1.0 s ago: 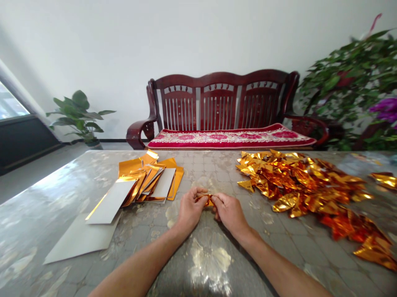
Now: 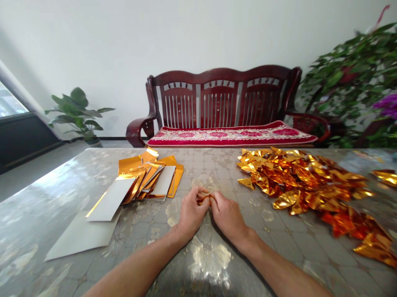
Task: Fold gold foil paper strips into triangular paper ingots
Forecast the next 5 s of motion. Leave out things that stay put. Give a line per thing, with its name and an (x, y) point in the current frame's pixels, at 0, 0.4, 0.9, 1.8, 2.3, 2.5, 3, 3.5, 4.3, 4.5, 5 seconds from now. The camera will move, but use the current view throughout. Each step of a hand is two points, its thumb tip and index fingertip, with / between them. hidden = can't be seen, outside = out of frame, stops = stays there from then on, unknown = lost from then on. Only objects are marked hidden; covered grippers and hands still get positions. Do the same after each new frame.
gold foil paper ingot: (206, 196) (211, 198) (211, 199) (211, 194) (210, 190) (210, 189) (210, 192) (210, 192) (209, 193) (209, 192) (210, 189)
left hand: (206, 199)/(208, 194) (209, 195)/(205, 187) (206, 193)/(209, 187) (204, 189)/(206, 181) (202, 186)/(203, 177) (201, 185)/(201, 177) (206, 191)/(202, 177) (202, 192)/(203, 179) (209, 196)/(210, 183) (208, 191)/(208, 187) (210, 189)/(208, 188)
right hand: (212, 197)/(210, 203) (214, 194)/(211, 203) (216, 195)/(210, 197) (218, 191)/(210, 189) (222, 185)/(214, 184) (226, 184)/(217, 184) (219, 188)/(214, 187) (219, 192)/(215, 186) (214, 195)/(208, 185) (209, 195)/(208, 184) (219, 185)/(212, 184)

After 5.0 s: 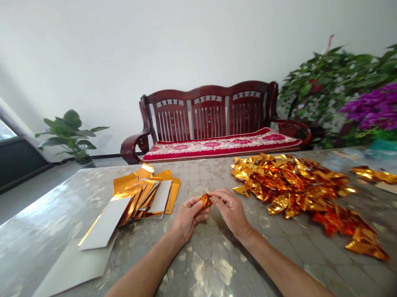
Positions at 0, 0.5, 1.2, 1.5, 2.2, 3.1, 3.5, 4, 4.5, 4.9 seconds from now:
gold foil paper ingot: (206, 200) (208, 204) (206, 213) (206, 218) (208, 219) (203, 211) (203, 208) (209, 205) (205, 206) (206, 208)
left hand: (206, 201)/(205, 200) (210, 204)/(208, 204) (204, 204)/(205, 207) (203, 205)/(204, 210) (202, 203)/(202, 208) (200, 206)/(196, 193) (200, 206)/(196, 194) (201, 206)/(200, 194) (202, 207)/(201, 198) (206, 209)/(209, 209)
right hand: (214, 196)/(208, 196) (214, 198)/(209, 198) (211, 203)/(209, 208) (210, 205)/(211, 211) (210, 207)/(208, 212) (218, 210)/(211, 201) (209, 212)/(210, 211) (211, 207)/(210, 207) (210, 207)/(210, 206) (212, 207)/(211, 209)

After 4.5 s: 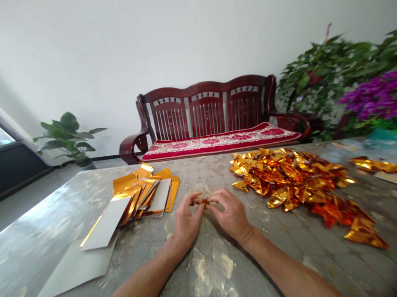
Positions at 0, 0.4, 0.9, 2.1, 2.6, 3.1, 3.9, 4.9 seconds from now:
gold foil paper ingot: (204, 202) (205, 204) (207, 206) (207, 226) (207, 215) (204, 214) (209, 213) (198, 199)
left hand: (201, 203)/(200, 194) (206, 205)/(208, 205) (204, 206)/(205, 210) (209, 209)/(210, 200) (207, 205)/(206, 207) (204, 201)/(201, 208) (204, 196)/(214, 199) (186, 188)/(191, 183)
right hand: (209, 203)/(209, 202) (211, 203)/(210, 206) (211, 207)/(210, 209) (207, 209)/(204, 210) (213, 205)/(213, 207) (221, 206)/(209, 201) (217, 198)/(213, 199) (203, 211)/(205, 209)

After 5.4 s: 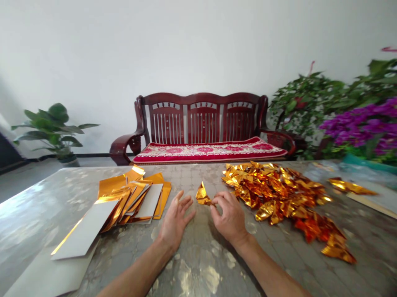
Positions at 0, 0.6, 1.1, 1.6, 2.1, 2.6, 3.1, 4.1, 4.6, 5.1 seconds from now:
gold foil paper ingot: (203, 196) (276, 190) hidden hidden hidden hidden hidden hidden hidden hidden
gold foil paper ingot: hidden hidden hidden hidden hidden (232, 172) (201, 203) (196, 213) (193, 211) (196, 201)
left hand: (179, 198)/(183, 192) (192, 209)/(191, 205) (193, 210)/(192, 206) (193, 209)/(192, 205) (193, 209)/(193, 207) (193, 209)/(193, 208) (190, 201)/(192, 199) (195, 206)/(191, 206) (190, 207)/(186, 208) (193, 208)/(188, 211)
right hand: (215, 205)/(213, 206) (277, 186)/(276, 185) (294, 190)/(287, 183) (231, 183)/(224, 181) (229, 179)/(230, 179) (233, 176)/(230, 177) (201, 200)/(199, 194) (201, 207)/(195, 207) (196, 213)/(192, 212) (197, 211)/(193, 213)

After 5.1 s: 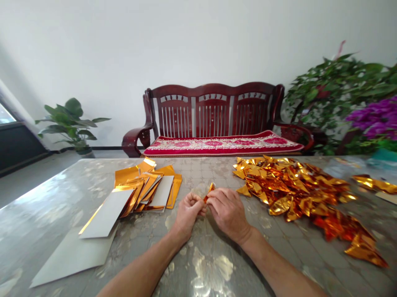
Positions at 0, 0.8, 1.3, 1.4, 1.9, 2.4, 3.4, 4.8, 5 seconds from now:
gold foil paper ingot: (209, 193) (215, 197) (204, 211) (205, 214) (204, 217) (270, 182) hidden hidden hidden
left hand: (206, 200)/(200, 203) (209, 207)/(205, 208) (203, 200)/(202, 203) (203, 200)/(202, 204) (206, 201)/(203, 208) (198, 199)/(199, 199) (191, 197)/(193, 194) (120, 200)/(120, 204) (118, 199)/(120, 204)
right hand: (210, 203)/(206, 205) (219, 188)/(215, 190) (209, 203)/(205, 207) (209, 204)/(205, 208) (208, 207)/(206, 210) (270, 179)/(268, 180) (220, 200)/(215, 201) (213, 204)/(210, 206) (214, 204)/(210, 207)

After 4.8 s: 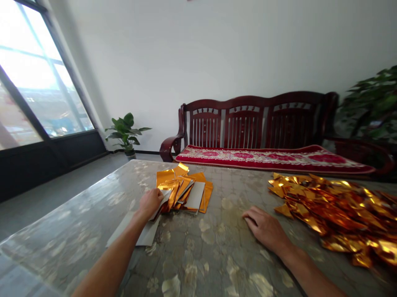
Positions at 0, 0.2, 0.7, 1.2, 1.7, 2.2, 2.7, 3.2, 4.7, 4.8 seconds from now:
white-backed gold foil sheet: (158, 205) (158, 210) (155, 213) (183, 207) (218, 199) (243, 206) (238, 204) stops
right hand: (247, 217)/(243, 220) (248, 218)/(243, 220) (249, 218)/(243, 220) (249, 218)/(244, 221) (251, 219)/(247, 196) (252, 218)/(245, 219) (247, 219)/(248, 221) (250, 213)/(251, 219) (250, 212)/(255, 219) (250, 212)/(255, 219)

